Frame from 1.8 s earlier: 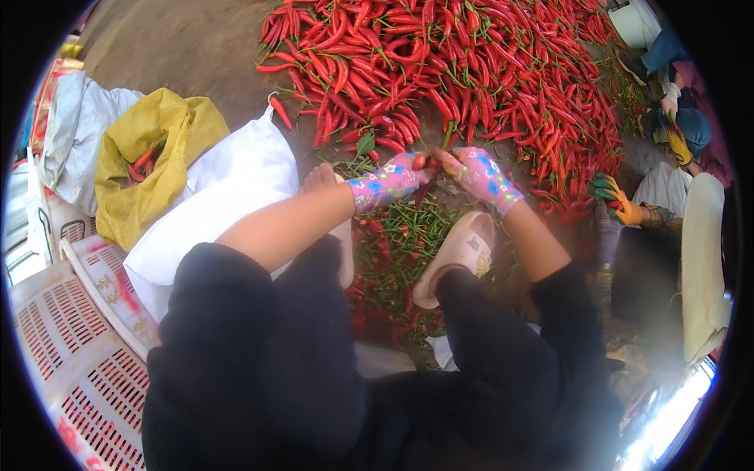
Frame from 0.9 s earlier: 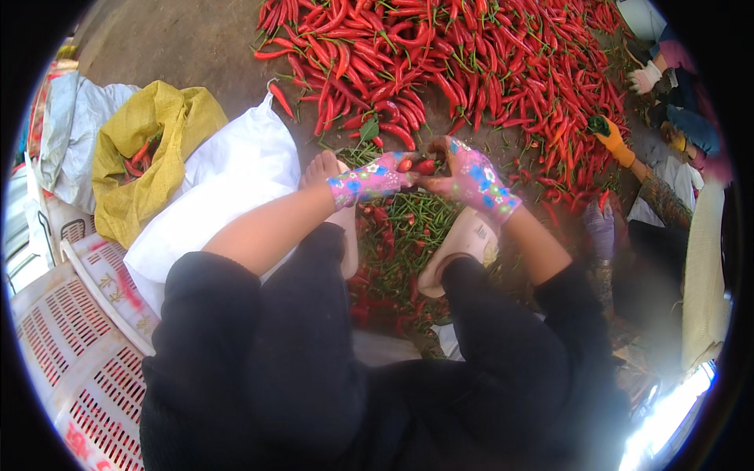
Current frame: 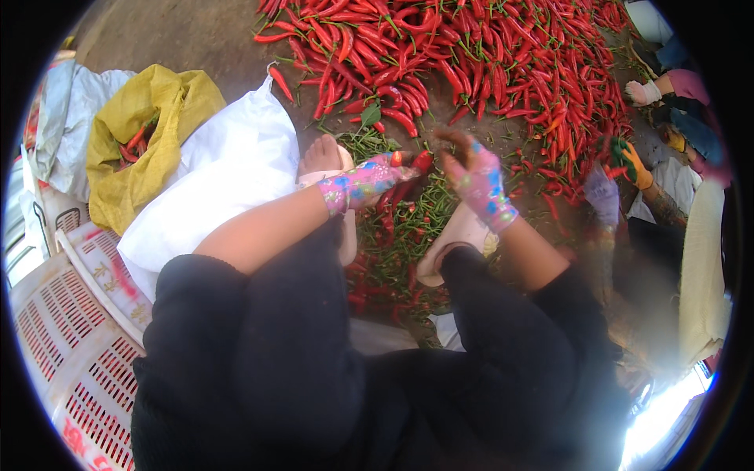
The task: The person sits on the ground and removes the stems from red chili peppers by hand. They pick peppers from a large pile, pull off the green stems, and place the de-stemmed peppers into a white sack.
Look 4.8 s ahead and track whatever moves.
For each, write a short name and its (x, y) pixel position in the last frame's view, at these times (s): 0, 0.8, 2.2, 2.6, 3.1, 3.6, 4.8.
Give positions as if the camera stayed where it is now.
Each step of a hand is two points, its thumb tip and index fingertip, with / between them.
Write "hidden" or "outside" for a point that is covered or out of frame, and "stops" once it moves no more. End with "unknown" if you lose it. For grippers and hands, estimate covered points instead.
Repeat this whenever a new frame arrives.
bunch of red chili peppers: (409, 168) (406, 170) (372, 134) (369, 132) (373, 135) (394, 123) (374, 134)
left hand: (416, 173)/(425, 163) (413, 179)/(423, 164) (382, 126)/(389, 122) (381, 121)/(388, 120) (386, 123)/(392, 121) (405, 112)/(406, 114) (386, 141)/(362, 140)
right hand: (441, 160)/(438, 133) (442, 160)/(435, 133) (434, 183)/(441, 169) (431, 125)/(432, 122) (417, 101)/(429, 106) (416, 156)/(432, 161) (399, 165)/(415, 164)

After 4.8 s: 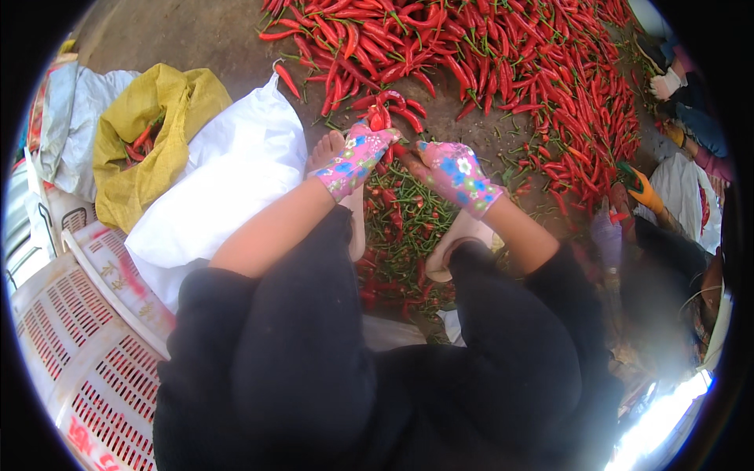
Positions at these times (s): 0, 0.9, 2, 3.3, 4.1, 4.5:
bunch of red chili peppers: (382, 130) (386, 131) (355, 142) (385, 128) (382, 130) (374, 131)
left hand: (395, 136)/(370, 136) (421, 143)/(393, 141) (358, 138)/(362, 133) (410, 137)/(382, 129) (390, 143)/(367, 132) (379, 150)/(375, 143)
right hand: (407, 160)/(423, 159) (408, 166)/(419, 160) (424, 113)/(427, 100) (428, 119)/(422, 115) (418, 139)/(415, 100) (436, 130)/(435, 102)

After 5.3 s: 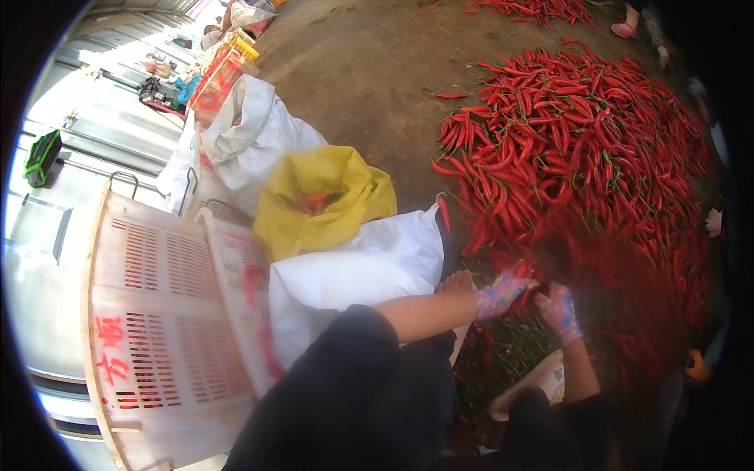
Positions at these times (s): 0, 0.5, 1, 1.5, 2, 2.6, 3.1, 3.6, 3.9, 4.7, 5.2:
bunch of red chili peppers: (522, 280) (521, 296) (497, 290) (495, 272) (504, 284) (504, 285) (488, 276) (515, 278) (503, 276) (459, 253) (477, 248)
left hand: (534, 281)/(532, 274) (532, 304)/(537, 293) (504, 289)/(508, 286) (505, 268)/(508, 263) (513, 276)/(523, 280) (510, 280)/(516, 281) (497, 275)/(502, 272) (523, 275)/(530, 269) (513, 275)/(522, 273) (464, 239)/(470, 239) (488, 258)/(492, 246)
right hand: (538, 296)/(545, 293) (545, 288)/(542, 290) (546, 300)/(552, 283) (534, 275)/(538, 274) (531, 287)/(533, 277) (548, 283)/(547, 279) (518, 298)/(523, 293) (532, 306)/(540, 308) (525, 302)/(528, 306) (526, 260)/(530, 251) (556, 272)/(561, 260)

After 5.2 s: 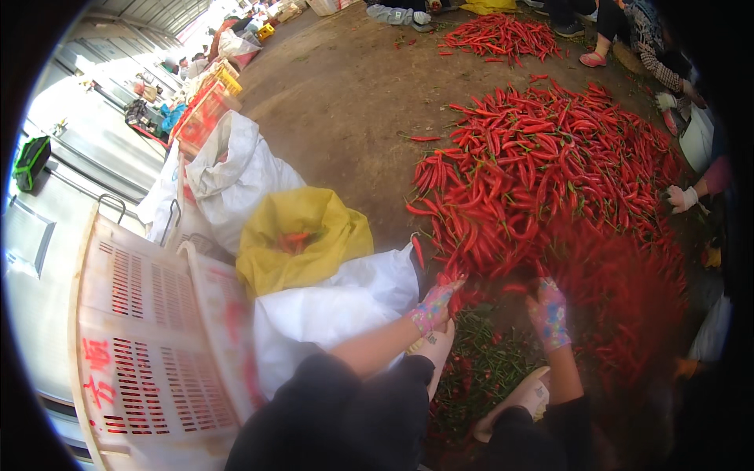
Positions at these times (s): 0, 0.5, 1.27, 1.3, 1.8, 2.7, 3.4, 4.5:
bunch of red chili peppers: (451, 283) (495, 306) (487, 318) (487, 318) (492, 321) (487, 321) (484, 314) hidden
white woven sack: (332, 309) (332, 309) (332, 309) (332, 309) (332, 309) (332, 309) (332, 309) (334, 325)
left hand: (461, 291)/(465, 279) (500, 328)/(506, 310) (492, 331)/(502, 309) (492, 331)/(504, 307) (497, 341)/(505, 317) (490, 340)/(497, 319) (484, 335)/(492, 318) (338, 285)/(336, 275)
right hand: (528, 298)/(532, 286) (517, 318)/(520, 307) (527, 325)/(527, 314) (526, 326)/(526, 315) (521, 325)/(521, 315) (525, 330)/(522, 318) (521, 330)/(521, 315) (518, 336)/(515, 330)

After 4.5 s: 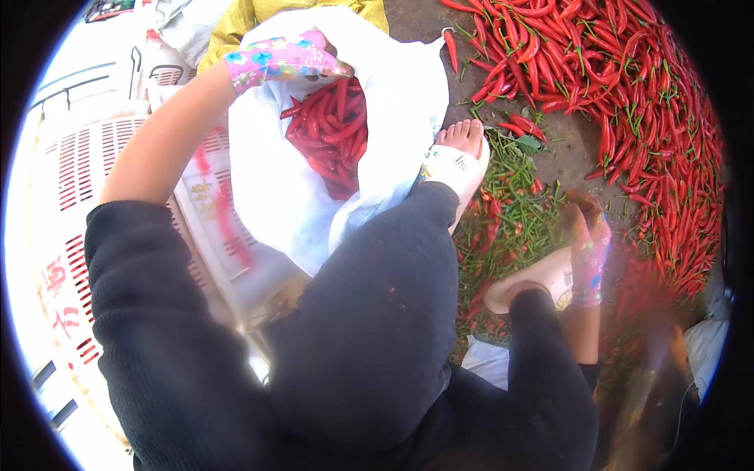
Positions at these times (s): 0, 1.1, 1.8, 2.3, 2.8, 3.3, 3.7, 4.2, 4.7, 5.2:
white woven sack: (330, 135) (343, 101) stops
bunch of red chili peppers: hidden hidden (530, 136) (527, 143) (532, 147) (533, 158) (526, 127) (509, 140) (503, 130) (509, 91)
left hand: (332, 77)/(331, 67) (490, 100)/(472, 80) (520, 132)/(524, 134) (532, 148)/(537, 161) (531, 137)/(545, 149) (532, 146)/(540, 158) (500, 140)/(515, 151) (513, 163)/(524, 129) (512, 139)/(515, 135) (510, 110)/(507, 89)
right hand: (574, 206)/(571, 194) (539, 213)/(533, 201) (543, 188)/(545, 184) (536, 191)/(538, 204) (536, 186)/(524, 187) (525, 201)/(524, 197) (507, 184)/(509, 190) (529, 206)/(533, 206) (514, 222)/(522, 212) (532, 257)/(540, 240)

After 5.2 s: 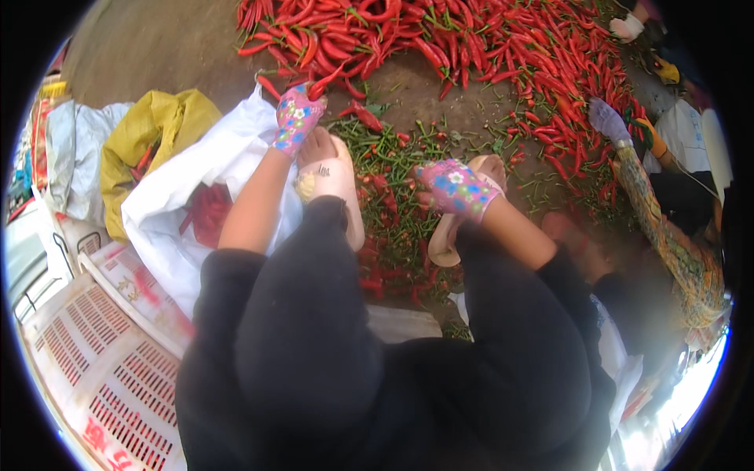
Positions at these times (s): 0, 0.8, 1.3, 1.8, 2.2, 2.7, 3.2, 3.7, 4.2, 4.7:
bunch of red chili peppers: (316, 89) (366, 127) (351, 112) (361, 99) (391, 145) (348, 103) (355, 115) (397, 151) (358, 139) (371, 138)
dark red chili pepper: (366, 118) (386, 126) (380, 210) stops
long red chili pepper: hidden hidden hidden (418, 58) (418, 58) (418, 58) (418, 58) (418, 58) (419, 61) (389, 127)
left hand: (325, 103)/(315, 89) (379, 145)/(380, 135) (347, 117)/(350, 99) (369, 105)/(373, 99) (409, 142)/(416, 143) (347, 115)/(350, 98) (364, 103)/(371, 99) (411, 142)/(421, 144) (368, 123)/(373, 125) (380, 123)/(387, 126)
right hand: (420, 196)/(418, 179) (421, 183)/(425, 170) (419, 194)/(427, 183) (419, 143)/(421, 134) (427, 134)/(429, 134) (421, 190)/(418, 170) (417, 134)/(414, 129) (437, 127)/(432, 133) (439, 101)/(434, 95) (401, 156)/(386, 143)

